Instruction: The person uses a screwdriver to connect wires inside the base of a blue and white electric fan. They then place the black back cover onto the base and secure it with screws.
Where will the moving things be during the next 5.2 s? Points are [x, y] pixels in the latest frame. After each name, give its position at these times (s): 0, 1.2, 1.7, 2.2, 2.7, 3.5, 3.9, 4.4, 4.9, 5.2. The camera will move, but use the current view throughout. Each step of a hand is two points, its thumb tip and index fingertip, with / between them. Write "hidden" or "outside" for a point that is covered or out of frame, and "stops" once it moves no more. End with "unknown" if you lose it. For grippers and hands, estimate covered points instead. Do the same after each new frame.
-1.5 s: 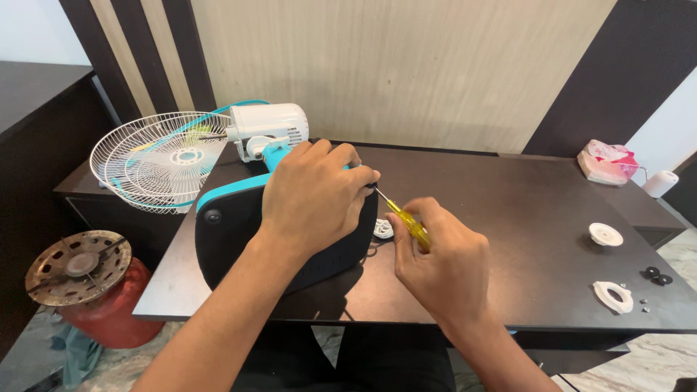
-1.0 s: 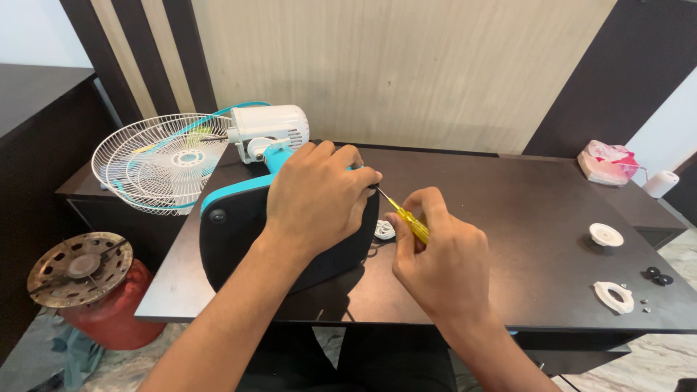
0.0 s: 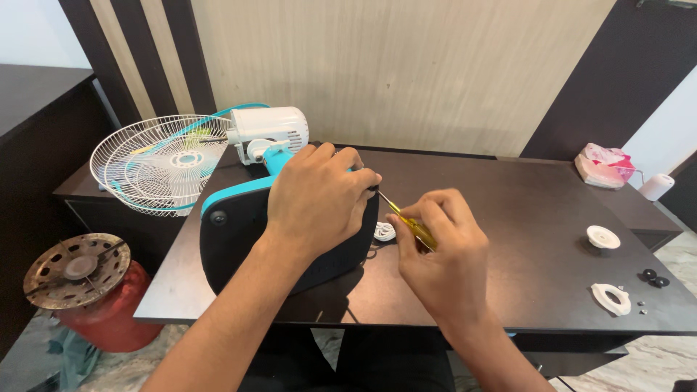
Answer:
yellow-handled screwdriver: [408, 221] [405, 218] [408, 221] [406, 210] [407, 219] [408, 214] [409, 218] [408, 215] [420, 211] [452, 231]
right hand: [393, 216]/[406, 212] [389, 212]/[402, 208] [395, 218]/[408, 211] [408, 216]/[422, 210] [401, 215]/[412, 213] [412, 226]/[409, 208] [420, 236]/[400, 217] [417, 230]/[408, 210] [409, 201]/[406, 212] [467, 237]/[456, 226]

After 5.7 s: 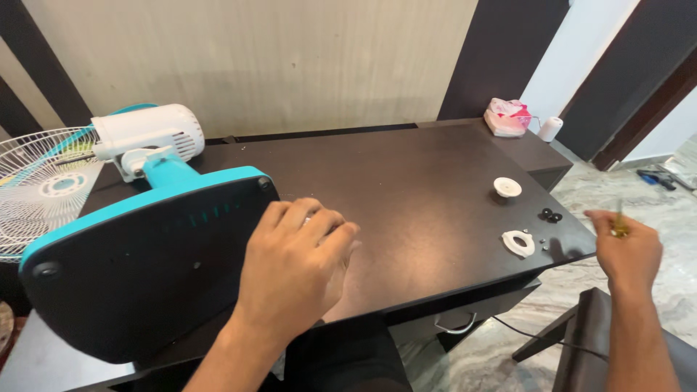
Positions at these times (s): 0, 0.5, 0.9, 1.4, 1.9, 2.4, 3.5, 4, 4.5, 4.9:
yellow-handled screwdriver: [619, 224] [583, 208] [553, 257] [344, 338] [234, 390] [133, 382] [163, 331] [171, 382] [159, 387] [152, 379]
small black rubber foot: [555, 218] [545, 216] [454, 274] outside [164, 381] [100, 368] [109, 360] [125, 351] [116, 356] [118, 354]
left hand: [353, 244]/[350, 235] [359, 321]/[363, 305] [350, 360]/[346, 338] [285, 386]/[281, 373] outside/[171, 379] [80, 380]/[40, 342] [113, 365]/[108, 348] [118, 359]/[109, 346] [115, 364]/[106, 349] [113, 363]/[104, 350]
right hand: [589, 215]/[592, 216] [552, 212]/[563, 212] [511, 260]/[513, 267] [302, 368]/[290, 359] [170, 389]/[158, 374] [124, 358]/[107, 348] [122, 352]/[146, 322] outside/[166, 372] outside/[152, 373] [149, 388]/[148, 368]

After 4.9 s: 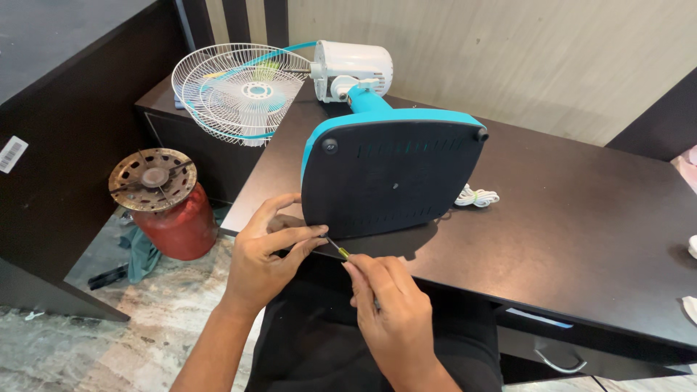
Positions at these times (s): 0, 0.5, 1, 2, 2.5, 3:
yellow-handled screwdriver: [354, 265] [352, 275] [353, 275] [354, 278] [355, 276] [350, 278]
right hand: [349, 270]/[354, 255] [346, 281]/[351, 265] [347, 278]/[353, 263] [343, 275]/[357, 280] [347, 271]/[358, 268] [333, 280]/[356, 262]

